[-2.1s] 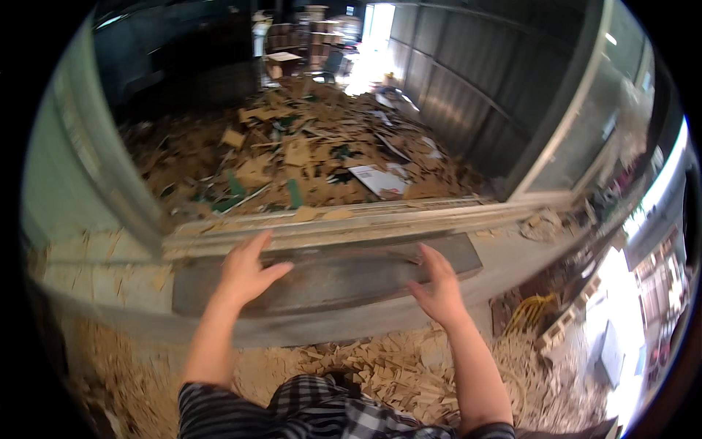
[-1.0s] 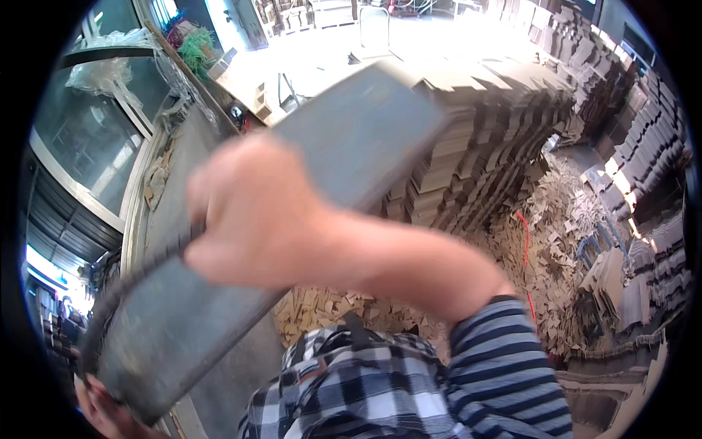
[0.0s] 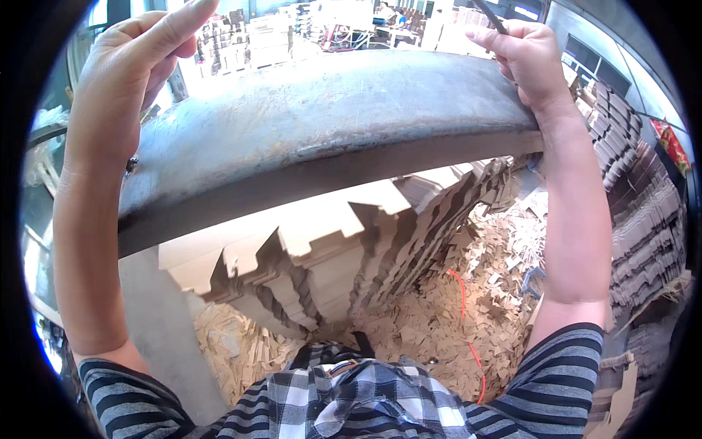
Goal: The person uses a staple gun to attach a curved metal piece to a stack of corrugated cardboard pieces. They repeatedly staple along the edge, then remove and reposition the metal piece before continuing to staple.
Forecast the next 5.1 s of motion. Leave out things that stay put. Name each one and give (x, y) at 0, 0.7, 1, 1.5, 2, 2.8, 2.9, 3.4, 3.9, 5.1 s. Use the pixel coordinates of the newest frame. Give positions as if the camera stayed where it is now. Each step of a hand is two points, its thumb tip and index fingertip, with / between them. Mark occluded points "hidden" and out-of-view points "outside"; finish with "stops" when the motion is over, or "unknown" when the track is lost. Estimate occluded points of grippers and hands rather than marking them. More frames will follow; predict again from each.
long steel beam weight with curved rebar handle: (340, 126) (429, 129) (422, 122) (441, 128) (358, 173) (300, 170) (296, 173) (235, 185) (226, 191) (360, 164)
left hand: (219, 7)/(190, 58) (371, 92)/(355, 109) (366, 102)/(355, 116) (371, 123)/(358, 127) (147, 283)/(138, 280) (179, 249)/(168, 239) (179, 251)/(167, 238) (183, 252)/(168, 234) (185, 252)/(169, 234) (164, 249)/(156, 230)
right hand: (474, 33)/(496, 52) (453, 95)/(474, 107) (441, 103)/(456, 113) (440, 119)/(447, 125) (457, 118)/(455, 106) (281, 235)/(256, 193) (280, 233)/(254, 191) (228, 256)/(180, 203) (231, 249)/(184, 196) (353, 195)/(369, 154)

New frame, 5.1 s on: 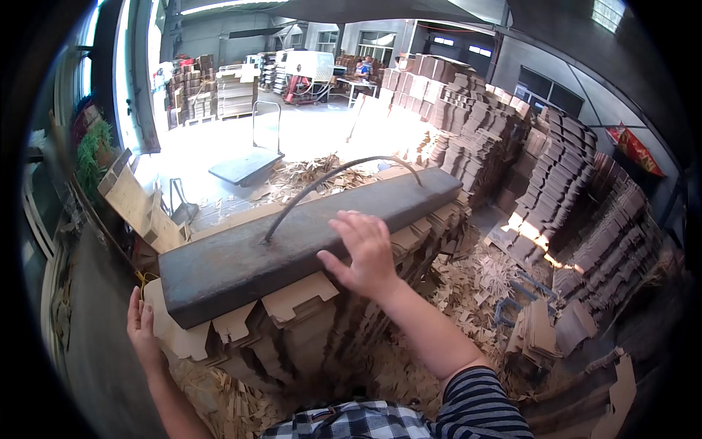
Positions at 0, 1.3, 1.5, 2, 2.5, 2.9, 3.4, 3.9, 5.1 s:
long steel beam weight with curved rebar handle: (327, 233) (373, 213) (365, 216) (356, 217) (360, 213) (347, 217) (349, 218) (351, 214) (341, 220)
left hand: (147, 305)/(138, 286) (316, 205)/(302, 189) (305, 197)/(299, 192) (298, 199)/(297, 201) (296, 202)/(296, 202) (301, 197)/(298, 199) (298, 196)/(297, 203) (292, 195)/(292, 202) (239, 230)/(230, 219)
right hand: (321, 259)/(333, 220) (436, 171)/(443, 160) (422, 175)/(420, 167) (408, 173)/(404, 174) (408, 174)/(405, 174) (408, 164)/(403, 171) (405, 166)/(403, 173) (403, 164)/(402, 172) (407, 171)/(401, 161)

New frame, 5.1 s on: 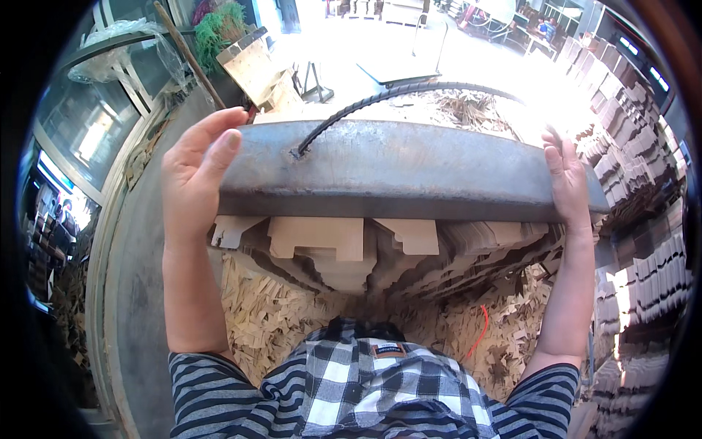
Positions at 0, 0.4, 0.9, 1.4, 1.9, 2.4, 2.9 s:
long steel beam weight with curved rebar handle: (411, 167) (402, 176) (398, 177) (402, 176) (397, 172) (395, 177) (391, 171)
left hand: (231, 134)/(238, 116) (191, 160)/(195, 142) (188, 168)/(194, 148) (213, 169)/(213, 145) (252, 179)/(250, 156) (242, 185)/(239, 163) (155, 196)/(155, 176)
right hand: (553, 147)/(550, 129) (555, 147)/(551, 136) (561, 149)/(565, 131) (564, 162)/(570, 144) (553, 160)/(562, 144) (559, 168)/(569, 152) (566, 158)/(579, 135)

